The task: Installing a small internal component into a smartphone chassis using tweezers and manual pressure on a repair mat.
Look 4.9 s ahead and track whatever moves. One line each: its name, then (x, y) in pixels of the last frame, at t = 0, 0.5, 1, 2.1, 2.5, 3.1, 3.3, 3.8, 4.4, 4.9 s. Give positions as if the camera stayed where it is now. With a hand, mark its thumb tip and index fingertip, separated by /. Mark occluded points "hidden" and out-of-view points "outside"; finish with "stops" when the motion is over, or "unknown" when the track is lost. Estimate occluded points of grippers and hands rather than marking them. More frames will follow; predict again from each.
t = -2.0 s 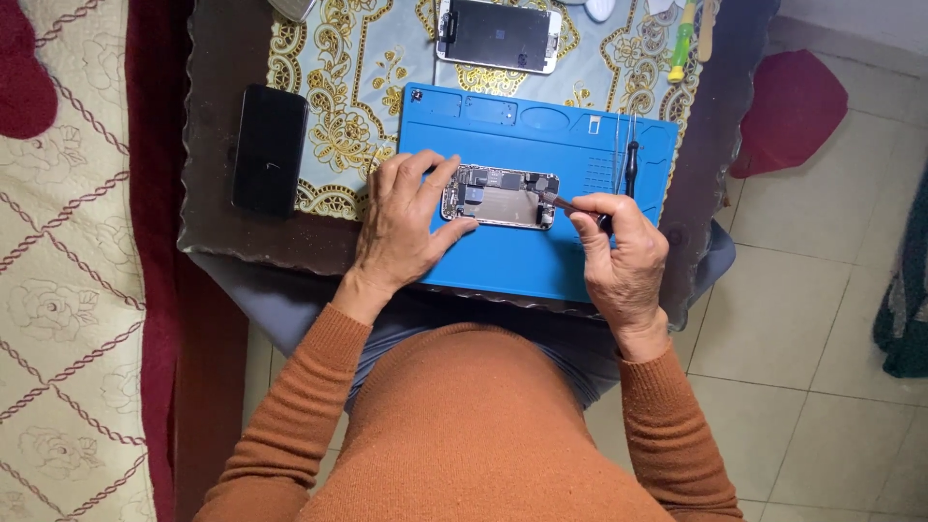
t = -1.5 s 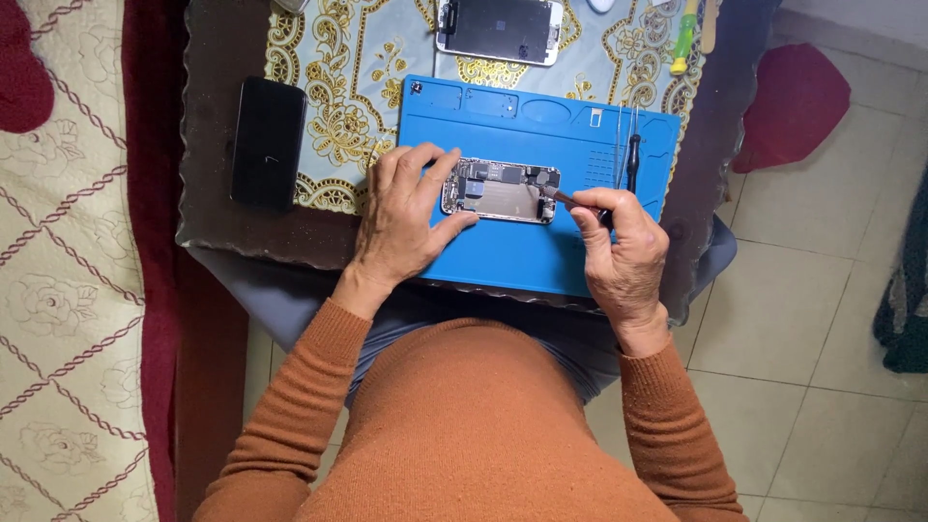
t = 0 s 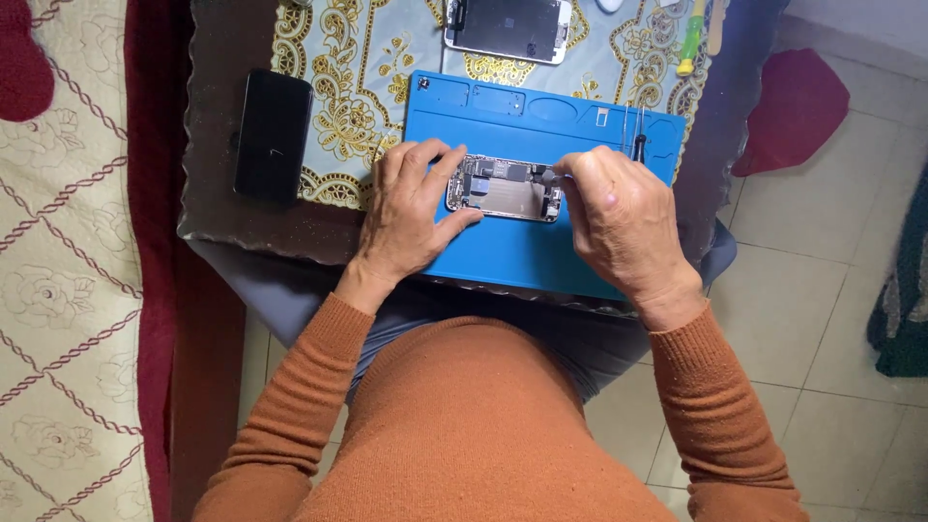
copper-colored precision screwdriver: (555, 177) (560, 179) (559, 181) (567, 184) (567, 184) (570, 186) (571, 186) (572, 190) (572, 189) (586, 186)
right hand: (564, 179)/(563, 176) (569, 180)/(559, 160) (568, 177)/(559, 150) (572, 183)/(560, 142) (569, 184)/(560, 141) (572, 185)/(562, 144) (577, 186)/(567, 145) (574, 190)/(569, 144) (578, 189)/(569, 143) (591, 178)/(584, 141)

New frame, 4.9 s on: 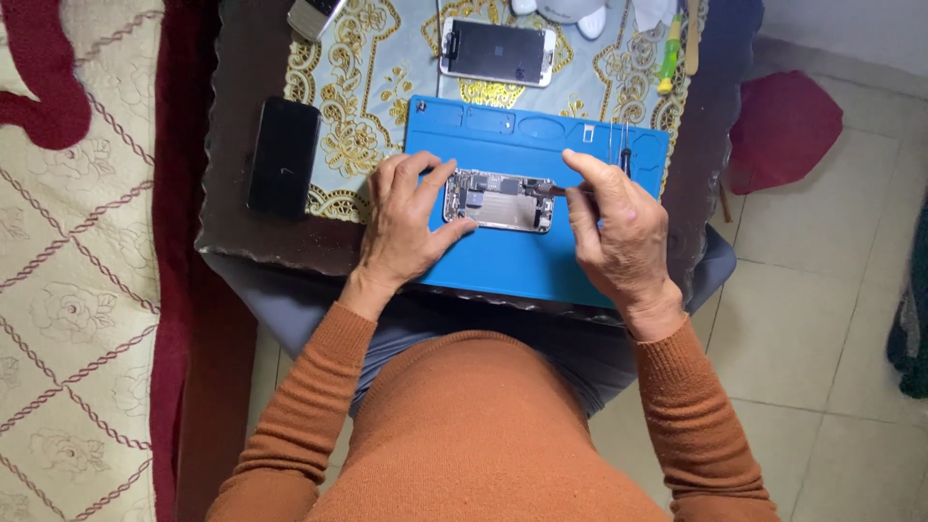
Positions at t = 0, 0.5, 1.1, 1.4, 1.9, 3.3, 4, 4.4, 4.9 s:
copper-colored precision screwdriver: (571, 193) (559, 158) (550, 156) (561, 169) (573, 228) (583, 218) (576, 219) stops
left hand: (477, 222)/(454, 165) (496, 194)/(474, 148) (517, 182)/(506, 131) (516, 182)/(504, 133) (469, 230)/(450, 177) (472, 223)/(451, 170) (469, 225)/(450, 168) (466, 224)/(456, 170) (468, 231)/(460, 171)
right hand: (576, 186)/(566, 150) (564, 162)/(558, 149) (553, 162)/(545, 149) (565, 172)/(557, 157) (573, 253)/(564, 232) (586, 250)/(573, 239) (573, 254)/(568, 240) stops

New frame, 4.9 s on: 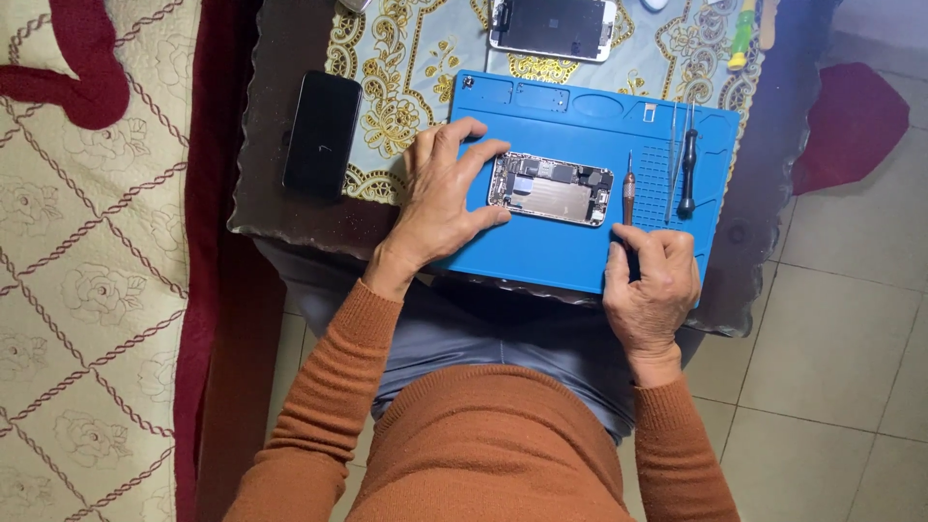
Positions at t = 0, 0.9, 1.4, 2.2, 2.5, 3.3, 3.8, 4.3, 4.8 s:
copper-colored precision screwdriver: (628, 206) (634, 208) (637, 205) (638, 204) (641, 202) (644, 205) (647, 210) (636, 214) (636, 214)
left hand: (511, 216)/(506, 150) (503, 216)/(503, 183) (506, 208)/(507, 195) (507, 205)/(499, 203) (508, 210)/(503, 210) (507, 215)/(520, 196) (511, 213)/(491, 153) (518, 216)/(501, 157) (517, 217)/(502, 158)
right hand: (619, 244)/(617, 231) (622, 243)/(619, 230) (620, 243)/(618, 231) (620, 243)/(617, 235) (621, 242)/(618, 232) (635, 241)/(631, 227) (624, 241)/(634, 222) (667, 212)/(677, 201) (662, 205)/(674, 196)

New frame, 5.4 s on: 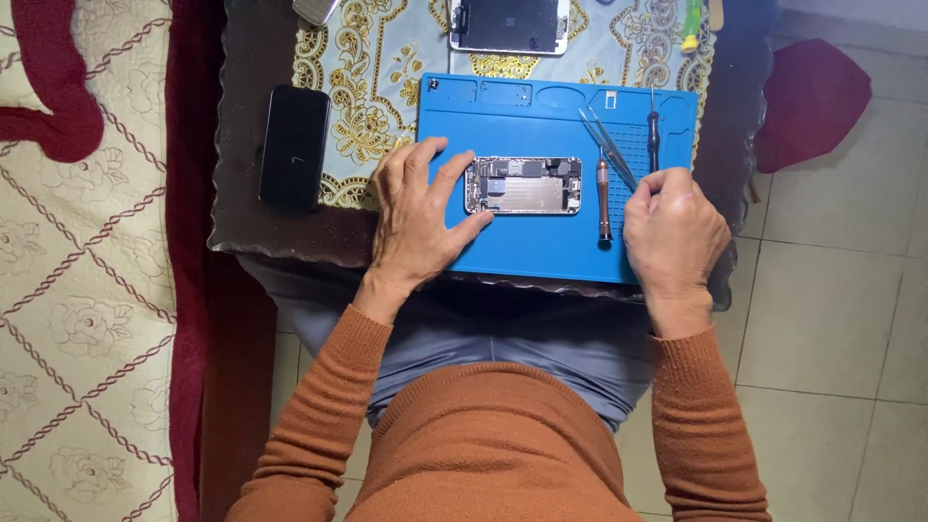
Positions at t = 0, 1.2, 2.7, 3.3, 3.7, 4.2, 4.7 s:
metal tweezers: (610, 151) (556, 198) (499, 219) (499, 219) (498, 220) stops
right hand: (650, 193)/(653, 193) (593, 225)/(579, 197) (502, 230)/(496, 203) stops

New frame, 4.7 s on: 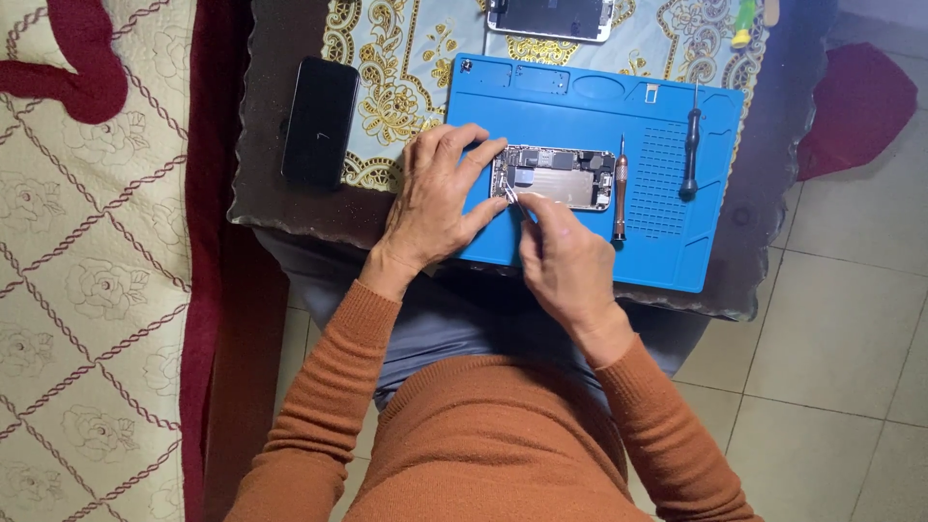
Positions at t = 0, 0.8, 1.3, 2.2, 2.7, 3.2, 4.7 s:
copper-colored precision screwdriver: (619, 193) (619, 193) (619, 193) (628, 191) (672, 185) (658, 179) (658, 179)
metal tweezers: (521, 207) (521, 206) (521, 204) (631, 231) (680, 221) (677, 226) (624, 232)
left hand: (506, 201)/(505, 141) (508, 200)/(505, 142) (506, 201)/(505, 141) (481, 228)/(490, 205) (474, 224)/(488, 208) stops
right hand: (530, 224)/(518, 195) (528, 223)/(518, 195) (529, 218)/(519, 192) (603, 232)/(631, 235) (657, 213)/(678, 229) (668, 224)/(674, 229) (617, 236)/(625, 239)

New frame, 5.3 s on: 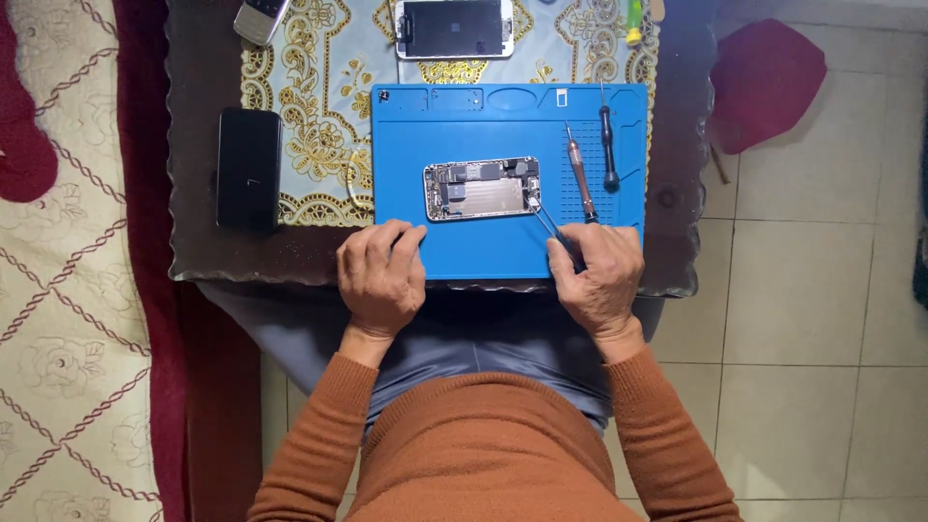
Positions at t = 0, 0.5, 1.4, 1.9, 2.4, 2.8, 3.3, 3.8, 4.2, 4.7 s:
metal tweezers: (558, 236) (559, 233) (559, 235) (551, 229) (550, 230) (530, 221) (524, 214) (522, 207) (522, 207) (516, 220)
left hand: (411, 246)/(423, 229) (414, 242)/(422, 229) (414, 237)/(423, 228) (409, 238)/(421, 229) (443, 232)/(421, 192) (462, 225)/(431, 165) (458, 220)/(433, 166) (460, 218)/(435, 166) (456, 218)/(435, 166) (463, 226)/(436, 171)
right hand: (549, 238)/(560, 238) (549, 234)/(559, 232) (547, 236)/(557, 232) (543, 233)/(551, 231) (544, 233)/(552, 230) (534, 235)/(542, 233) (532, 230)/(539, 235) (530, 221)/(537, 228) (530, 224)/(538, 229) (525, 241)/(536, 245)

